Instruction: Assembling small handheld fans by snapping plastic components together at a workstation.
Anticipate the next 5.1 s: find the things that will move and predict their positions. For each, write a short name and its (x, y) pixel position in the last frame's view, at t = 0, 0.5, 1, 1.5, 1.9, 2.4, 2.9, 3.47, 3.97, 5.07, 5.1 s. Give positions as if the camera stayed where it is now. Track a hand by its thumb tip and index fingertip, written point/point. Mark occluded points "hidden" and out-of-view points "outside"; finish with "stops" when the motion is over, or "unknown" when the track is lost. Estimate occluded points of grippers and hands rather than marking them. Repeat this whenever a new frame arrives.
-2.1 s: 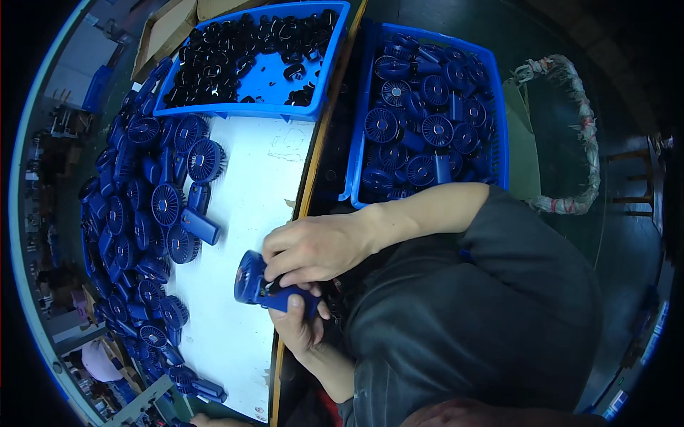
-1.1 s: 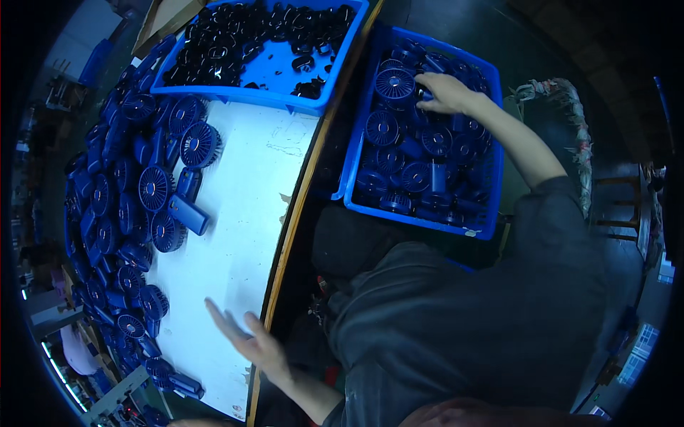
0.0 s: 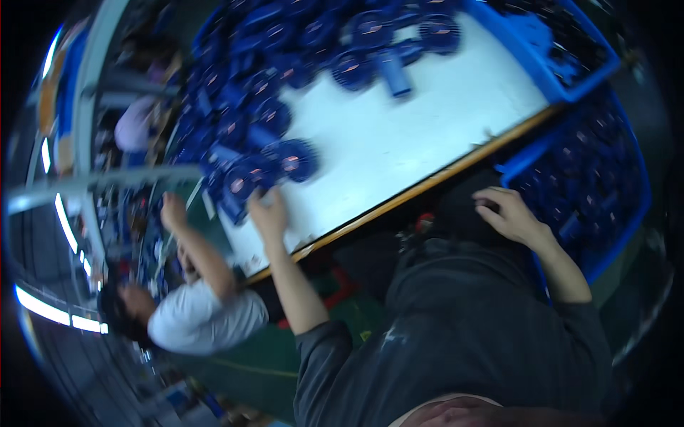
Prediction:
blue handheld fan: (248, 178) (263, 166) (382, 225) (402, 211) (413, 174) (389, 175) (409, 150) (408, 160) (448, 164) (626, 124) (625, 121)
blue handheld fan: (291, 159) (291, 159) (291, 159) (291, 159) (291, 159) (291, 159) (291, 159) (291, 159) (291, 159) (320, 159) (319, 158)
black plastic clip: hidden hidden hidden hidden hidden hidden (535, 18) (443, 171) (422, 160) hidden hidden
left hand: (275, 190)/(259, 188) (287, 168)/(249, 175) (375, 269)/(356, 194) (353, 190)/(378, 169) (432, 219)/(433, 173) (432, 188)/(427, 172) (438, 161)/(430, 152) (434, 177)/(426, 161) (373, 165)/(412, 147) (337, 170)/(300, 156) (336, 168)/(299, 156)
right hand: (481, 210)/(477, 198) (437, 222)/(430, 208) (417, 176)/(406, 160) (431, 236)/(428, 216) (514, 80)/(503, 71) (519, 41)/(516, 32) (544, 22)/(538, 13) (451, 183)/(445, 182) (418, 193)/(412, 166) (621, 139)/(629, 135) (620, 136)/(629, 132)

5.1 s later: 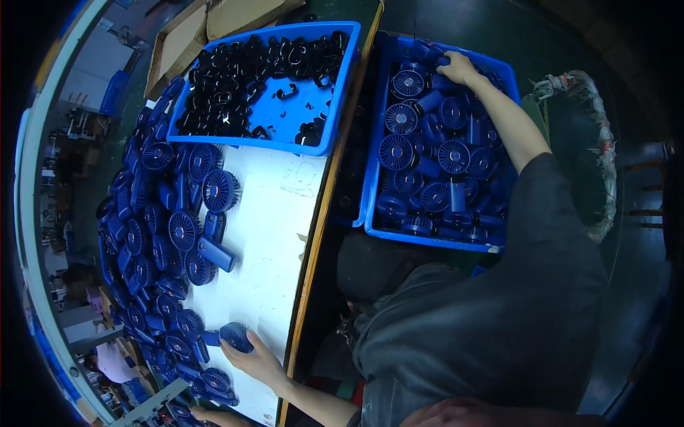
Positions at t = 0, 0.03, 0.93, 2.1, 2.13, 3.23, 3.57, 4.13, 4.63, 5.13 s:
blue handheld fan: (231, 338) (230, 338) (303, 330) (257, 325) (257, 323) (273, 313) (272, 320) (306, 286) (445, 66) (435, 62)
black plastic clip: hidden hidden hidden (240, 137) (242, 175) (276, 316) (276, 320) hidden hidden hidden
left hand: (248, 335)/(221, 342) (247, 334)/(221, 342) (301, 384)/(274, 329) (292, 316)/(277, 298) (289, 313)/(274, 295) (301, 327)/(314, 302) (273, 333)/(308, 294) (328, 296)/(264, 283) (203, 339)/(187, 336) (203, 342)/(190, 343)
right hand: (438, 71)/(444, 56) (436, 70)/(442, 54) (335, 235)/(319, 229) (250, 148)/(225, 133) (257, 185)/(230, 173) (291, 319)/(275, 312) (294, 318)/(270, 313) (342, 306)/(323, 287) (449, 81)/(460, 66) (415, 79)/(416, 72)

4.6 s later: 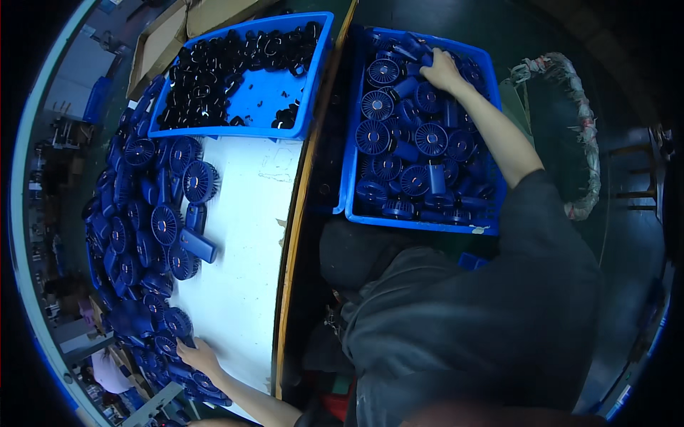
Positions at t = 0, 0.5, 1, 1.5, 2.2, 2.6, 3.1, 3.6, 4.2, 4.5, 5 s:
blue handheld fan: (178, 327) (179, 332) (231, 335) (247, 297) (232, 329) (244, 325) (283, 301) (279, 290) (489, 145) (487, 141) (487, 138)
black plastic clip: hidden hidden hidden hidden (229, 179) (276, 288) (274, 305) hidden hidden hidden hidden
left hand: (192, 342)/(176, 339) (192, 345)/(180, 346) (238, 337)/(234, 326) (248, 311)/(269, 263) (279, 303)/(263, 291) (285, 299)/(269, 294) (274, 325)/(293, 288) (309, 290)/(294, 264) (270, 318)/(242, 300) (229, 352)/(207, 351) (222, 354)/(205, 361)
right hand: (421, 68)/(433, 53) (387, 67)/(388, 61) (297, 324)/(280, 302) (289, 315)/(288, 286) (242, 186)/(240, 183) (284, 290)/(292, 279) (290, 314)/(275, 305) (319, 303)/(300, 277) (483, 153)/(496, 150) (489, 160)/(495, 151) (491, 154)/(497, 151)

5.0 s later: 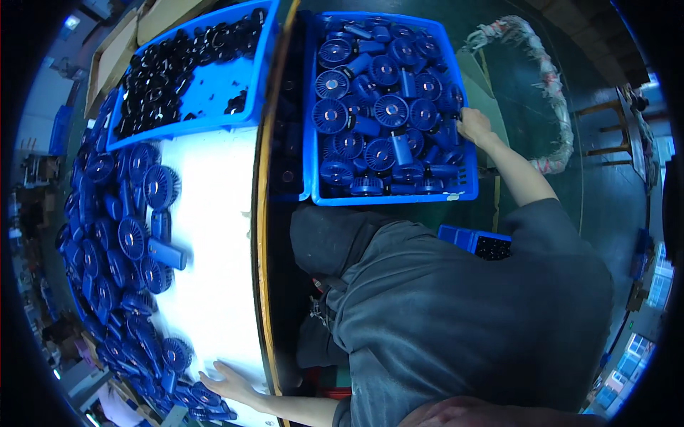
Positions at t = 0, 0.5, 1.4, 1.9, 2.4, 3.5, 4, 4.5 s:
blue handheld fan: (175, 360) (175, 360) (259, 333) (232, 336) (239, 350) (236, 339) (246, 316) (253, 306)
black plastic clip: hidden hidden hidden hidden hidden (198, 55) (248, 323) hidden
left hand: (212, 364)/(198, 374) (195, 353)/(182, 372) (240, 345)/(220, 333) (278, 342)/(251, 314) (281, 345)/(259, 336) (269, 324)/(253, 315) (279, 318)/(270, 294) (246, 323)/(249, 286)
right hand: (457, 122)/(463, 119) (350, 192)/(341, 186) (300, 335)/(282, 318) (241, 242)/(237, 231) (220, 61)/(217, 61) (206, 68)/(213, 50) (266, 321)/(252, 317) (289, 324)/(258, 313)

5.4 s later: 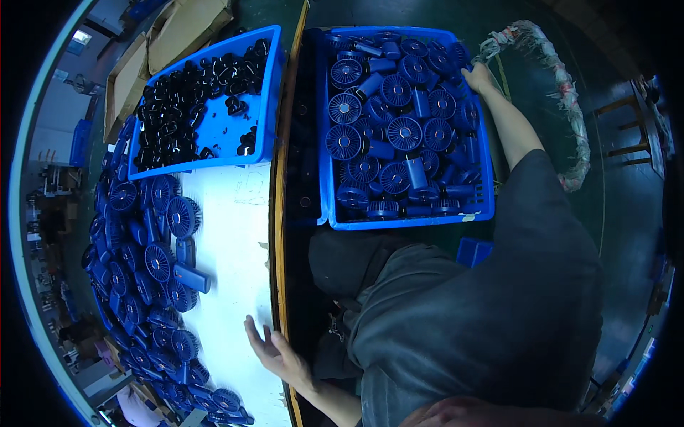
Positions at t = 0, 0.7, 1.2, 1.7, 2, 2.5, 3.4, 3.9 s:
blue handheld fan: (458, 60) (446, 65) (440, 72) (438, 62) (433, 72) (436, 77) (436, 77) hidden
blue handheld fan: (224, 400) (224, 400) (224, 400) (224, 400) (224, 400) (224, 401) (225, 415) (292, 378)
left hand: (273, 332)/(248, 322) (268, 353)/(250, 348) (265, 356)/(248, 353) (267, 357)/(254, 351) (262, 365)/(249, 361) (230, 391)/(224, 406) (224, 405)/(222, 415) (283, 399)/(248, 378)
right hand: (461, 72)/(472, 70) (459, 86)/(462, 76) (448, 81)/(445, 66) (426, 70)/(445, 55) (429, 67)/(442, 63) (350, 234)/(349, 232) (332, 320)/(323, 316) (297, 346)/(297, 341)

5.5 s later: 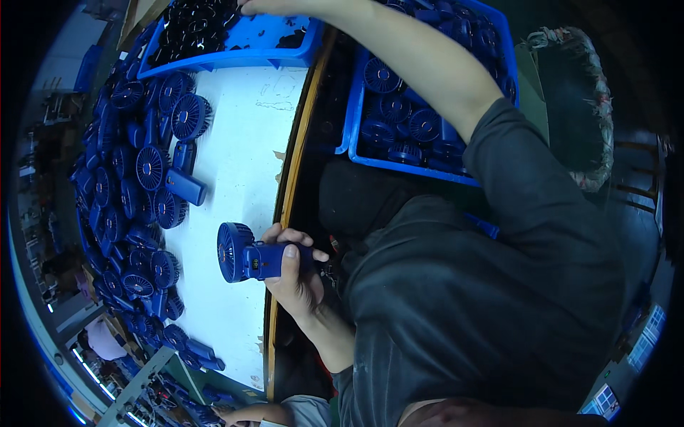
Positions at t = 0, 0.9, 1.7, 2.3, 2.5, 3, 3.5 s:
blue handheld fan: (252, 256) (291, 246) (416, 118) (406, 123) stops
blue handheld fan: hidden hidden (205, 324) (200, 321) (197, 320) (270, 301) (261, 274)
black plastic clip: (240, 9) (284, 260) hidden hidden hidden hidden hidden
left hand: (292, 248)/(276, 227) (271, 271)/(297, 227) (268, 265)/(232, 253) (209, 310)/(185, 321) (204, 311)/(182, 322) (225, 337)/(233, 288) (254, 285)/(278, 237)
right hand: (245, 13)/(241, 12) (310, 263)/(284, 250) (423, 157)/(429, 136) (353, 247)/(346, 230) (351, 252)/(337, 233) (310, 277)/(275, 256) (319, 297)/(317, 264)

